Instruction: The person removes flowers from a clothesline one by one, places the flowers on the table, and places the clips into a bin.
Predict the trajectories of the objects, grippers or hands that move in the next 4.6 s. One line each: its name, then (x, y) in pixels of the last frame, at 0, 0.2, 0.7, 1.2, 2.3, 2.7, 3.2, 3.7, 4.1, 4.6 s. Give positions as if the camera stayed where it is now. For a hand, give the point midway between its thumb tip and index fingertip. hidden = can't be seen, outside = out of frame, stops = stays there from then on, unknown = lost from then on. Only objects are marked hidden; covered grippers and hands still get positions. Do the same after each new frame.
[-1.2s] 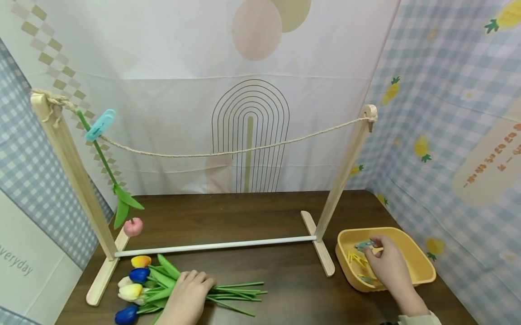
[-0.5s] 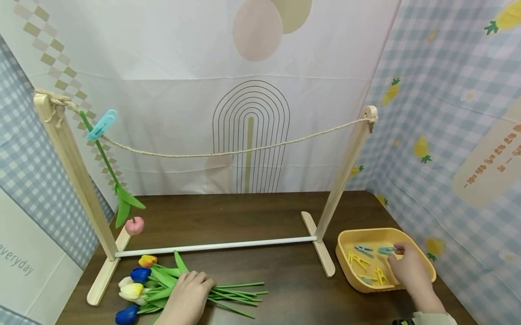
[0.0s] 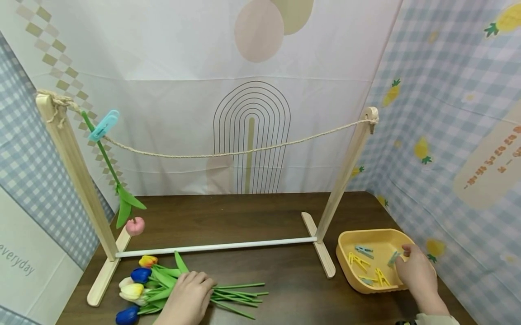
pink tulip: (117, 183) (117, 183) (117, 183) (117, 183) (117, 183) (117, 183) (116, 178) (113, 180) (113, 186) (121, 204)
bright turquoise clothespin: (104, 125) (104, 125) (104, 125) (104, 125) (104, 125) (104, 125) (104, 125) (107, 130) (107, 134) (153, 149)
left hand: (218, 291) (218, 290) (217, 286) (212, 284) (162, 214) (115, 169) (113, 160) (107, 160) (108, 166) (122, 189)
right hand: (402, 251) (397, 247) (376, 239) (346, 233) (242, 204) (182, 175) (125, 131) (117, 127) (122, 134) (173, 156)

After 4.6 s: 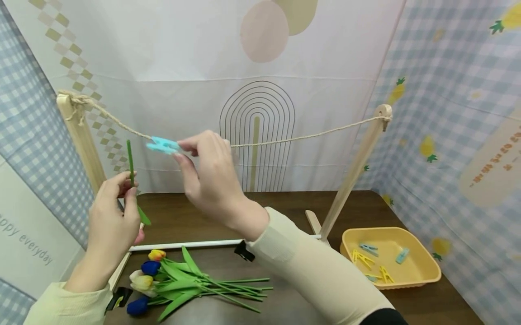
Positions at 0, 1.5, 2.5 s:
pink tulip: (134, 197) (145, 286) (157, 308)
bright turquoise clothespin: (164, 145) (360, 239) (386, 257)
left hand: (136, 181) (201, 273) (221, 307)
right hand: (181, 150) (367, 240) (393, 247)

